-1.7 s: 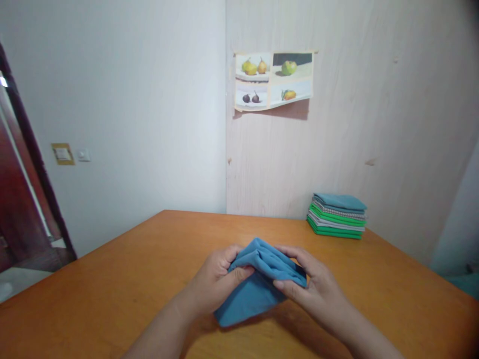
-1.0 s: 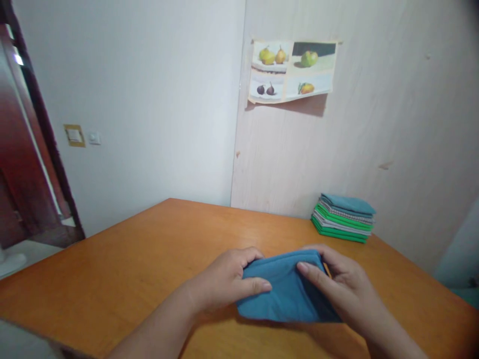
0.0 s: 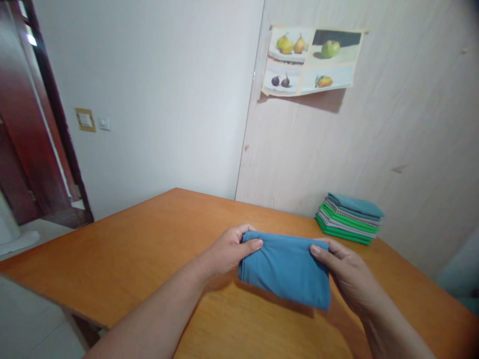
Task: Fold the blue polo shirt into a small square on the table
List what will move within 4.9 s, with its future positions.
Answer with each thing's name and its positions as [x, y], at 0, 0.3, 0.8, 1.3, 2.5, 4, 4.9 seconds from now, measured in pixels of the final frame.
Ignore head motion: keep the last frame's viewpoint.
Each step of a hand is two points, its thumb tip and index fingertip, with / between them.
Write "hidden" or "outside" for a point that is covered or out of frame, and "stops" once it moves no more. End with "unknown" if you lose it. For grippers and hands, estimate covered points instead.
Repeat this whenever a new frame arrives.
blue folded polo shirt: [286, 269] [279, 268] [272, 249] [268, 272] [268, 271] stops
left hand: [265, 244]/[259, 245] [262, 247]/[259, 247] [244, 249]/[249, 251] [247, 246]/[236, 252] [268, 266]/[266, 244] [276, 286]/[278, 267] [271, 266]/[273, 262]
right hand: [313, 248]/[306, 251] [307, 249]/[301, 252] [298, 263]/[289, 256] [297, 264]/[302, 276] [301, 243]/[291, 246] [302, 260]/[299, 265] [300, 266]/[298, 265]

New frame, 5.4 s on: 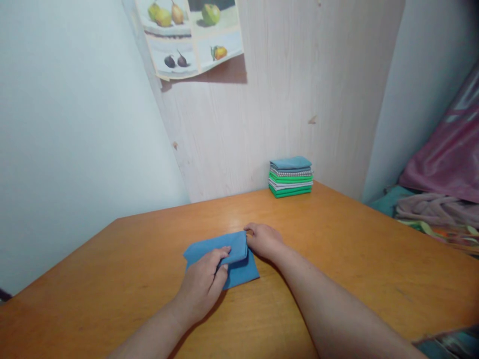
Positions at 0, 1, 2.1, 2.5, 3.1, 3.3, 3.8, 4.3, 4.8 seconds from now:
left hand: [226, 266]/[231, 259] [232, 283]/[244, 277] [216, 263]/[223, 249] [193, 238]/[200, 228] [222, 264]/[225, 244] [223, 263]/[225, 245] [224, 263]/[225, 245] [224, 262]/[224, 244] [217, 262]/[220, 245]
right hand: [245, 237]/[244, 232] [252, 238]/[250, 240] [234, 277]/[235, 234] [224, 248]/[229, 226] [224, 265]/[234, 237] [226, 264]/[238, 238] [230, 261]/[243, 238] [235, 240]/[246, 226] [217, 258]/[228, 237]

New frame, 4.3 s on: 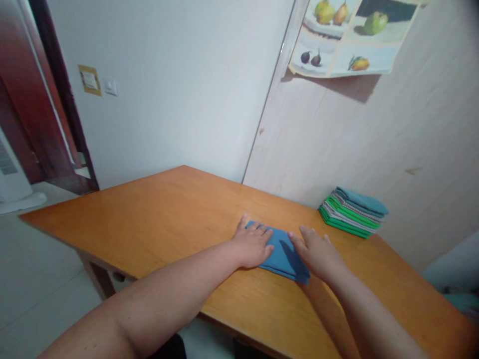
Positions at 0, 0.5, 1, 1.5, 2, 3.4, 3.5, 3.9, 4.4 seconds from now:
left hand: [276, 248]/[275, 233] [269, 244]/[271, 232] [248, 219]/[250, 225] [256, 229]/[256, 225] [255, 230]/[255, 226] [280, 251]/[273, 231] [281, 252]/[272, 231] [279, 257]/[271, 232] [284, 239]/[277, 225]
right hand: [289, 236]/[297, 230] [266, 240]/[273, 229] [261, 244]/[272, 228] [261, 245]/[271, 229] unknown

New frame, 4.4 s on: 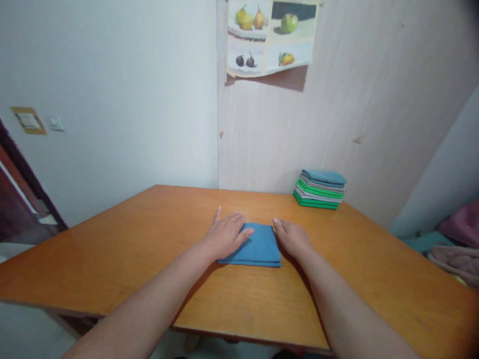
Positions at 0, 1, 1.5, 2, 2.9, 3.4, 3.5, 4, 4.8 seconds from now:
blue folded polo shirt: [250, 244] [250, 244] [250, 244] [250, 244] [247, 243] [247, 232] [255, 223] [250, 233] [258, 237]
left hand: [252, 232]/[249, 221] [268, 257]/[266, 242] [267, 265]/[265, 258] [268, 263]/[265, 260] [270, 262]/[270, 252] [257, 231]/[258, 229] [251, 221]/[252, 219] [239, 210]/[244, 206] [245, 213]/[242, 209]

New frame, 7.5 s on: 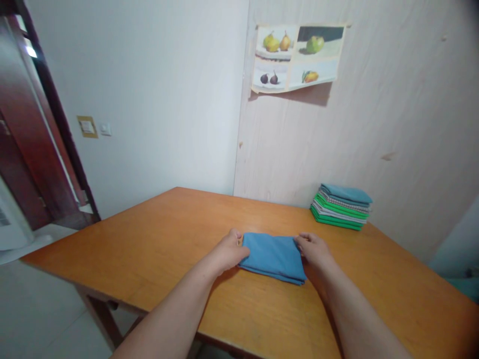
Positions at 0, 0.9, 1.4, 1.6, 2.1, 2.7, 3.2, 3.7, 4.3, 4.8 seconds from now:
left hand: [249, 251]/[244, 239] [241, 245]/[249, 240] [246, 240]/[251, 239] [247, 241]/[254, 238] [249, 242]/[257, 239] [248, 239]/[255, 239] [248, 238]/[255, 238] [248, 238]/[254, 237] [249, 236]/[254, 236] [244, 233]/[249, 229]
right hand: [294, 237]/[296, 236] [276, 252]/[280, 240] [268, 256]/[273, 242] [270, 256]/[275, 242] [268, 259]/[271, 239] [266, 261]/[268, 240] [265, 263]/[265, 242] unknown

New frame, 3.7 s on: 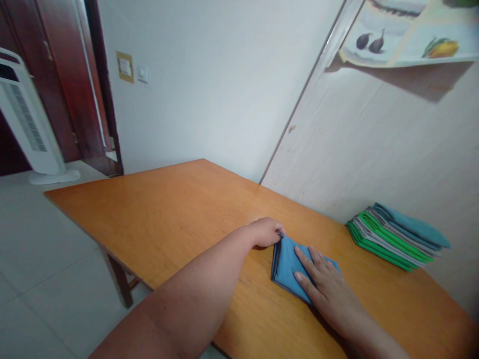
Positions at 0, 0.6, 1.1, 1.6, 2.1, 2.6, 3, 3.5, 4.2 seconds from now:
left hand: [277, 238]/[284, 240] [280, 237]/[284, 238] [274, 231]/[279, 228] [288, 219]/[287, 225] [329, 277]/[330, 261] [324, 292]/[323, 268] [323, 294]/[323, 267] [310, 246]/[310, 240] [274, 227]/[274, 233]

